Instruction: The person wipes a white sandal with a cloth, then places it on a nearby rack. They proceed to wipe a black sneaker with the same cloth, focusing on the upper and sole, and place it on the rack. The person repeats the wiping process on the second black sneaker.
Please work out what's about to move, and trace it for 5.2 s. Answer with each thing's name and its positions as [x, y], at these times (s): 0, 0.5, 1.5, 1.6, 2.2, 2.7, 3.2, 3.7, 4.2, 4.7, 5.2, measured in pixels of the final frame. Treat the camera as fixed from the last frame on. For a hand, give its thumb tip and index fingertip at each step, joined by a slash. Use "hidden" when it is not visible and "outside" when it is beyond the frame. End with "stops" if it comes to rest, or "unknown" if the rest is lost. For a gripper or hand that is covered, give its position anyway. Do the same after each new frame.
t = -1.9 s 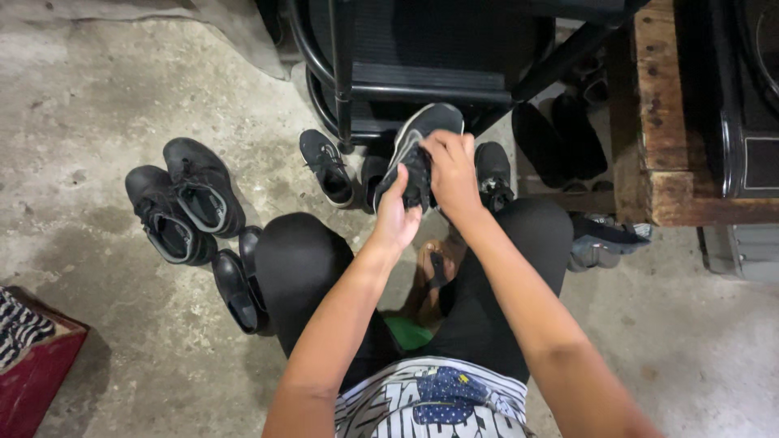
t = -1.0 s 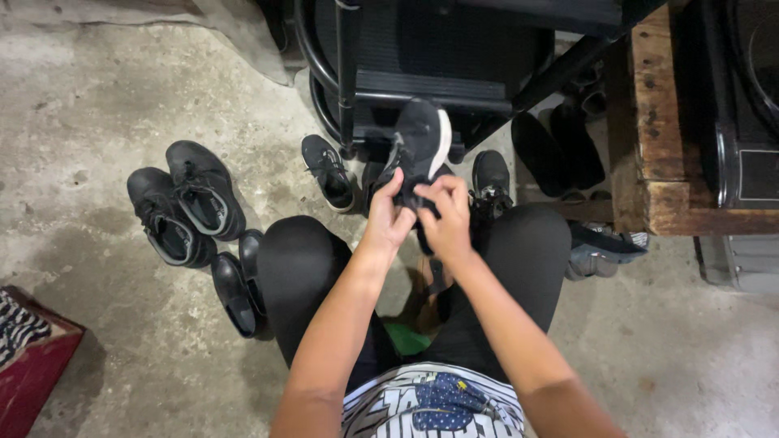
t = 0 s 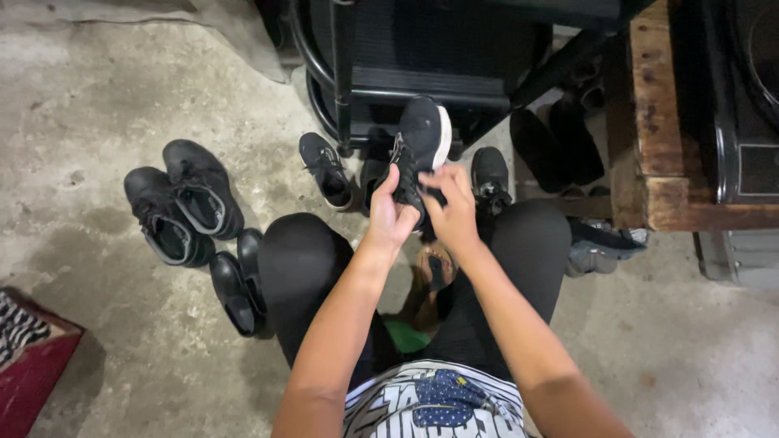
black sneaker with white sole: [416, 156] [422, 153] [404, 173] [404, 174] [406, 180] [412, 169] [432, 168] [447, 164] [461, 163] [446, 145] [449, 114]
black cloth: [432, 201] [440, 166] [443, 210] [441, 212] [456, 194] [475, 195] [471, 208] [494, 195] [501, 179] [501, 182] [492, 177]
left hand: [393, 164]/[414, 156] [412, 177]/[428, 171] [433, 193]/[434, 181] [434, 198]/[433, 172] [436, 202]/[434, 194] [419, 180]/[417, 182] [422, 179]/[430, 171] [412, 236]/[416, 204] [446, 238]/[440, 224] [437, 228]/[427, 211] [443, 208]/[437, 192]
right hand: [429, 194]/[427, 176] [440, 170]/[432, 151] [428, 186]/[421, 169] [431, 193]/[417, 177] [409, 221]/[393, 209] [484, 153]/[482, 137] [466, 156]/[473, 161] [493, 136]/[496, 143] [518, 113]/[504, 119] [525, 127]/[523, 120] [506, 122]/[505, 114]

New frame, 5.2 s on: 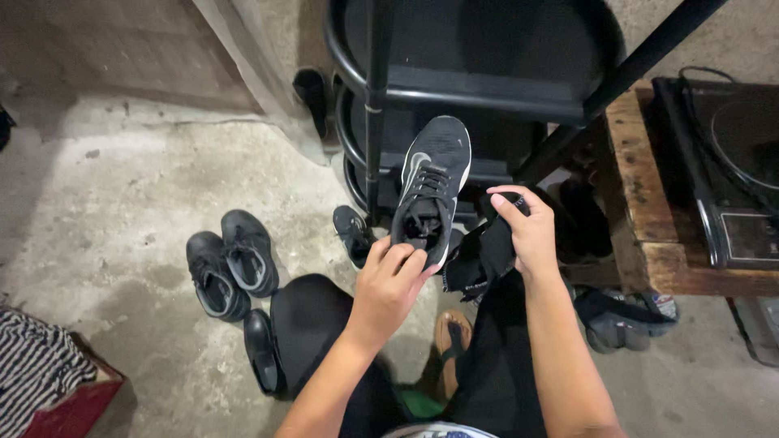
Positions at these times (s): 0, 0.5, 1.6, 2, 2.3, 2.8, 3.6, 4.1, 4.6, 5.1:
black sneaker with white sole: [431, 190] [445, 123] [418, 41] [390, 35] [375, 67] stops
black cloth: [486, 247] [489, 229] [487, 153] [478, 151] [472, 156] [463, 168] [364, 216] [348, 201] stops
left hand: [432, 268]/[424, 253] [456, 203]/[447, 188] [433, 85]/[434, 67] [424, 67]/[413, 47] [439, 67]/[432, 42] [427, 127]/[412, 141] [293, 222]/[303, 238] [311, 229]/[321, 242] [355, 257]/[355, 257] [374, 278]/[371, 266]
right hand: [493, 200]/[493, 193] [497, 179]/[496, 170] [492, 87]/[492, 81] [482, 95]/[483, 90] [482, 101]/[483, 95] [464, 117]/[486, 101] [367, 183]/[370, 172] [358, 184]/[360, 174] [360, 190]/[362, 181] [365, 192]/[368, 183]

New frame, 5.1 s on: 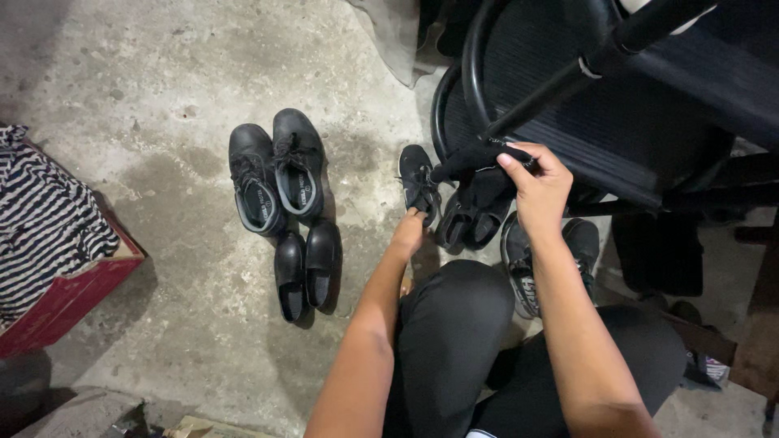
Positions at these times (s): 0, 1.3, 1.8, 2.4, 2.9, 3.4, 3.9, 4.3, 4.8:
black sneaker with white sole: [419, 184] [401, 201] [400, 178] [429, 140] [428, 150] [493, 146] [595, 160] [570, 180] [543, 191]
black cloth: [475, 159] [474, 167] [479, 176] [456, 213] [457, 208] [485, 210] [532, 224] [566, 238] [612, 210]
left hand: [426, 231]/[427, 216] [384, 208]/[393, 210] [375, 191]/[387, 204] [412, 183]/[404, 169] [388, 166]/[414, 152] [452, 157]/[460, 133] [523, 176]/[533, 158] [518, 176]/[537, 164] [539, 194]/[534, 183]
right hand: [500, 160]/[508, 150] [504, 165]/[510, 156] [496, 170]/[497, 153] [444, 192]/[409, 160] [464, 195]/[434, 182] [508, 196]/[484, 181] [547, 202]/[535, 193] [576, 225]/[590, 194] [622, 189]/[642, 190]

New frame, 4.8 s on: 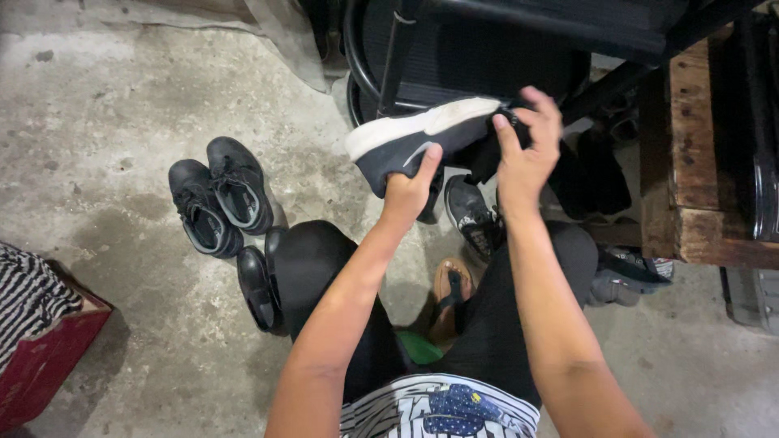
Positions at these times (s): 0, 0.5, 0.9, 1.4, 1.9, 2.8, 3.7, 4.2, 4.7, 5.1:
black sneaker with white sole: [422, 141] [406, 145] [413, 156] [420, 184] [417, 180] [423, 189] [421, 186] [422, 189] [425, 185] [427, 194]
black cloth: [495, 146] [479, 158] [461, 196] [451, 219] [444, 245] [443, 248] [442, 248] [442, 262] [449, 231] [450, 236]
left hand: [435, 150]/[433, 143] [421, 149]/[418, 152] [420, 128]/[417, 150] [425, 144]/[423, 156] [416, 148]/[416, 162] [419, 148]/[420, 161] [418, 148]/[421, 156] [419, 152]/[420, 164] [424, 153]/[426, 160] [431, 163]/[430, 169]
right hand: [497, 126]/[511, 121] [478, 159]/[464, 143] [449, 173]/[445, 155] [439, 196]/[438, 181] [434, 223]/[437, 208] [434, 224]/[441, 215] [434, 225]/[436, 212] [436, 237]/[439, 227] [442, 205]/[445, 195] [444, 220]/[447, 209]

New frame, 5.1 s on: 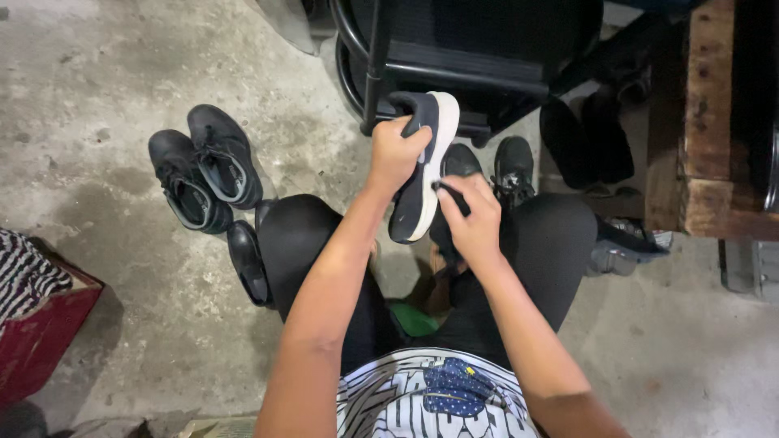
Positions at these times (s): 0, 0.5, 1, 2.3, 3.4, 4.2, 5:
black sneaker with white sole: [422, 167] [422, 180] [423, 184] [418, 169] [429, 176] [421, 183] [422, 184]
black cloth: [448, 213] [454, 187] [457, 182] [441, 253] [455, 211] [453, 188] [455, 193]
left hand: [426, 132]/[425, 139] [430, 141]/[429, 149] [435, 144]/[431, 154] [407, 124]/[407, 135] [429, 137]/[432, 131] [425, 141]/[427, 144] [420, 138]/[419, 149]
right hand: [441, 196]/[445, 184] [439, 190]/[437, 175] [441, 195]/[437, 178] [436, 229]/[440, 217] [442, 197]/[444, 184] [442, 183]/[444, 170] [440, 178]/[443, 160]

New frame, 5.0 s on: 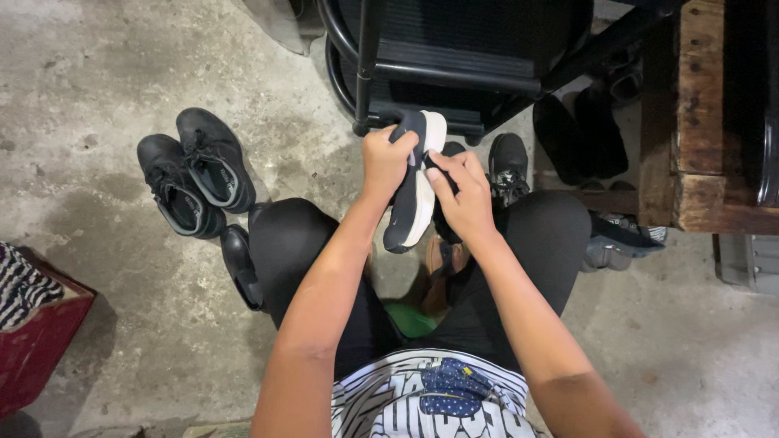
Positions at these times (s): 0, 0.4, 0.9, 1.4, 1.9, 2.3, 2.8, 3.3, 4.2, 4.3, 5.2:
black cloth: [447, 189] [457, 164] [463, 159] [461, 171] [459, 166] [460, 160] [454, 184] [460, 180] [450, 181] [446, 191] [438, 224]
left hand: [410, 134]/[410, 145] [418, 139]/[417, 146] [425, 151]/[426, 151] [428, 150]/[426, 149] [425, 149]/[422, 154] [422, 147]/[420, 154] [414, 141]/[416, 148] [420, 145]/[420, 152] [414, 141]/[414, 151] [411, 139]/[412, 151] [409, 139]/[408, 151]
right hand: [431, 174]/[433, 156] [447, 131]/[447, 119] [452, 127]/[452, 119] [453, 138]/[453, 129] [448, 136]/[449, 128] [452, 121]/[453, 115] [443, 172]/[444, 166] [449, 164]/[451, 160] [438, 171]/[439, 162] [430, 184]/[432, 177] [421, 202]/[425, 197]

